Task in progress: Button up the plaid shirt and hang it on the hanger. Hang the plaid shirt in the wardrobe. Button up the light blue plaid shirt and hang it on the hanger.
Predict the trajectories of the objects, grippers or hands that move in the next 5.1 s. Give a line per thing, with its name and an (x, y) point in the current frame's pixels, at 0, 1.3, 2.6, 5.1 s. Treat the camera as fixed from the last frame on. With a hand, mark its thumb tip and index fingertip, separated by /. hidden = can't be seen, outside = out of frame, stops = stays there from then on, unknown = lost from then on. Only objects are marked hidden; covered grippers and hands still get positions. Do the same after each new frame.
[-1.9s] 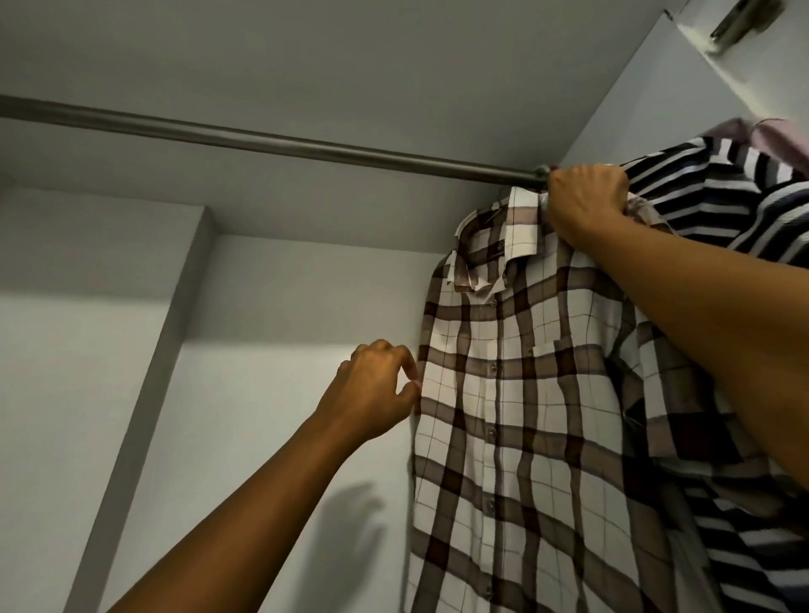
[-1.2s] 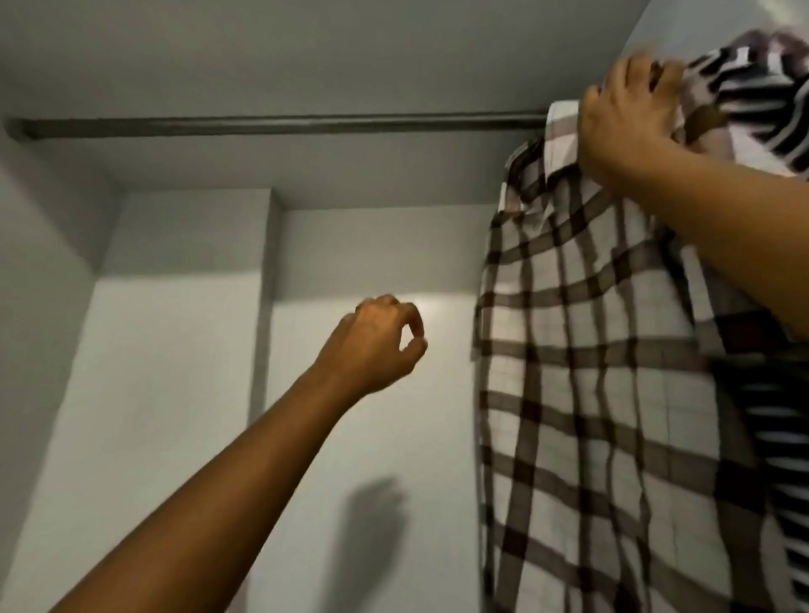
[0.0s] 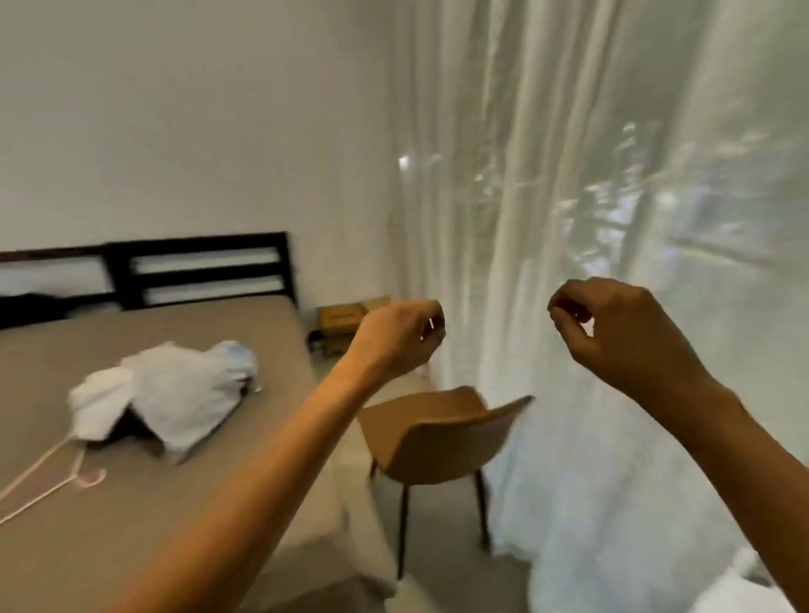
light blue plaid shirt: (187, 389) (187, 389) (183, 415) (126, 461)
left hand: (441, 327)/(440, 324) (108, 387)/(108, 389) (139, 426)/(117, 417) (55, 390)/(71, 405)
right hand: (559, 314)/(557, 319) (189, 374)/(191, 373) (172, 404)/(166, 406) (134, 415)/(131, 425)

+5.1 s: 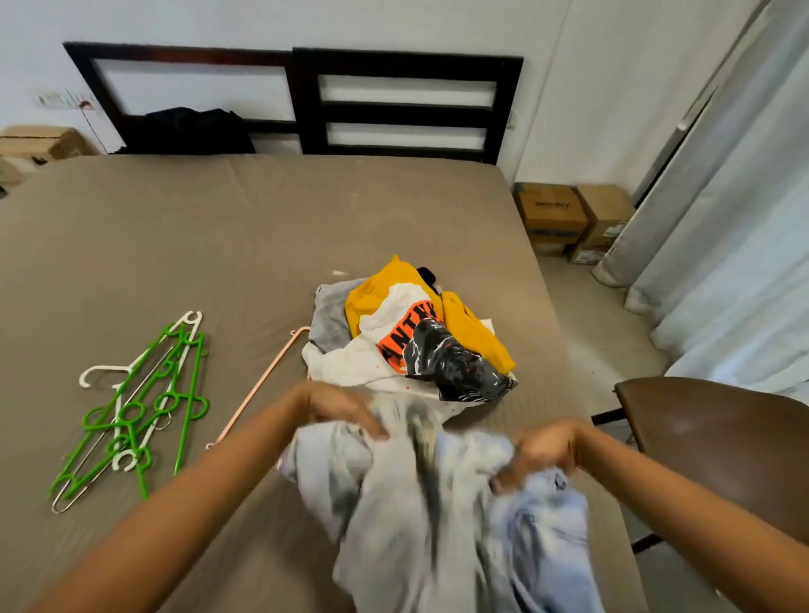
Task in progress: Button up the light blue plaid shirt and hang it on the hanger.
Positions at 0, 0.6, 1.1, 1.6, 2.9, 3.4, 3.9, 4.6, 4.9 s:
light blue plaid shirt: (442, 518) (445, 459) (492, 374) (427, 446) (411, 398) (410, 399) (412, 399) (426, 382) (422, 393)
pile of white, yellow, black and grey clothes: (404, 339) (404, 339) (404, 339) (404, 339) hidden (407, 237) (407, 251) stops
left hand: (394, 457)/(398, 459) (408, 336)/(397, 305) (400, 416)/(420, 438) (394, 341)/(398, 348) (367, 303)/(374, 295) (374, 300)/(379, 294) (352, 303)/(347, 314) (413, 361)/(376, 351) (393, 403)/(378, 403)
right hand: (494, 503)/(491, 523) (432, 369)/(418, 348) (528, 170)/(520, 162) (478, 350)/(464, 336) unknown

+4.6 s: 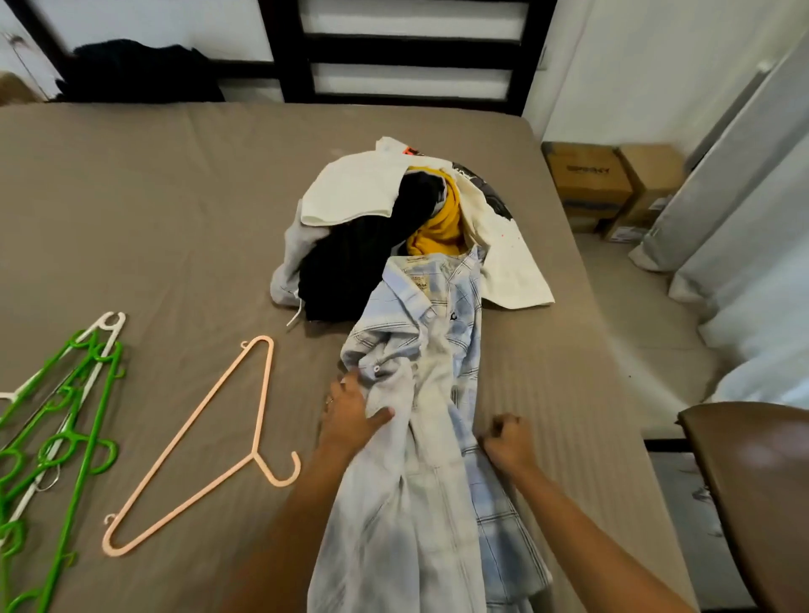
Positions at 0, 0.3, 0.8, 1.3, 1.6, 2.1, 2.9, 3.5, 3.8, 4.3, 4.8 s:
light blue plaid shirt: (421, 436) (415, 449) (429, 511) (423, 509) (423, 522) (435, 522) (437, 514) (443, 520) (445, 524) (460, 559) (453, 595)
left hand: (403, 403)/(352, 378) (373, 458)/(353, 454) (341, 505)/(325, 512) (335, 560)/(304, 557) (334, 546)/(329, 563) outside outside outside outside outside outside
right hand: (485, 439)/(490, 436) (441, 455)/(456, 474) (541, 590)/(539, 576) outside outside outside outside outside outside outside outside

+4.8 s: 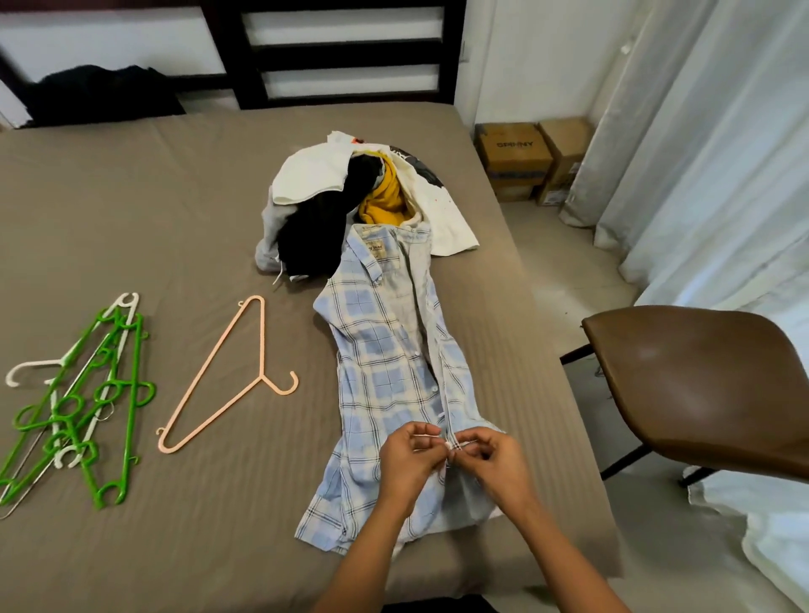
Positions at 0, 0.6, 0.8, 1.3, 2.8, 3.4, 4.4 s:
light blue plaid shirt: (401, 392) (387, 391) (386, 396) (385, 398) (385, 396) stops
left hand: (442, 451)/(439, 436) (428, 448)/(423, 437) (423, 451)/(421, 444) (414, 467)/(406, 455) (401, 419)/(394, 429) (406, 415)/(405, 421) (406, 427)/(392, 440)
right hand: (451, 457)/(453, 444) (438, 454)/(432, 459) (435, 456)/(430, 460) (417, 470)/(417, 472) (448, 436)/(445, 408) (416, 419)/(413, 413) (413, 432)/(410, 431)

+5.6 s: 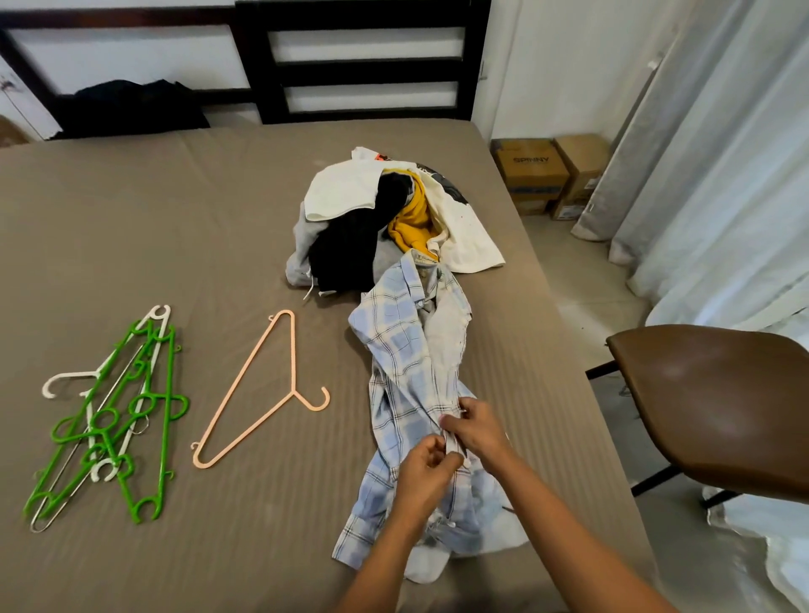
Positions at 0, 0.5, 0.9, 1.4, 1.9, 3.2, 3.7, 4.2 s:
light blue plaid shirt: (421, 413) (428, 423) (433, 427) (436, 430) (436, 431) stops
left hand: (457, 451)/(451, 458) (429, 413)/(428, 423) (420, 417)/(440, 424) (436, 425)/(450, 427) (436, 417)/(443, 427) (443, 421)/(446, 435) (447, 427)/(451, 438) (449, 431)/(458, 440)
right hand: (436, 417)/(449, 422) (464, 420)/(456, 425) (461, 432)/(465, 424) (459, 423)/(458, 417) (466, 420)/(463, 417) (456, 439)/(454, 430) (451, 442)/(447, 444) (451, 440)/(453, 438)

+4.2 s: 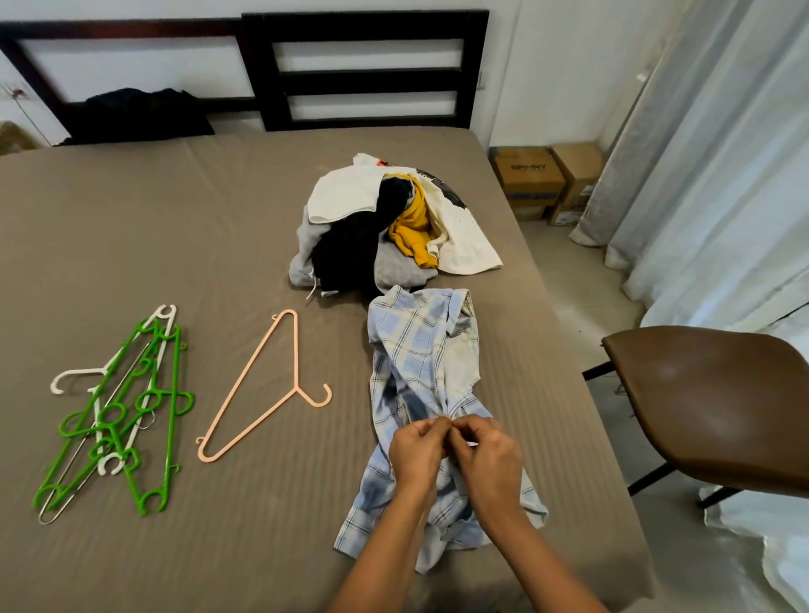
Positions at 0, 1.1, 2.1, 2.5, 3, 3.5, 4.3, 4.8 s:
light blue plaid shirt: (432, 423) (439, 434) stops
left hand: (449, 420)/(457, 427) (438, 410)/(437, 418) (452, 413)/(449, 408) (448, 417)/(434, 413) (447, 420)/(428, 420) (452, 421)/(431, 414) (450, 436)/(423, 433) (442, 437)/(422, 426)
right hand: (450, 427)/(452, 426) (453, 435)/(457, 426) (453, 419)/(465, 417) (458, 431)/(465, 426) (456, 431)/(465, 439) (472, 426)/(463, 441) (453, 441)/(452, 445) (451, 449)/(449, 443)

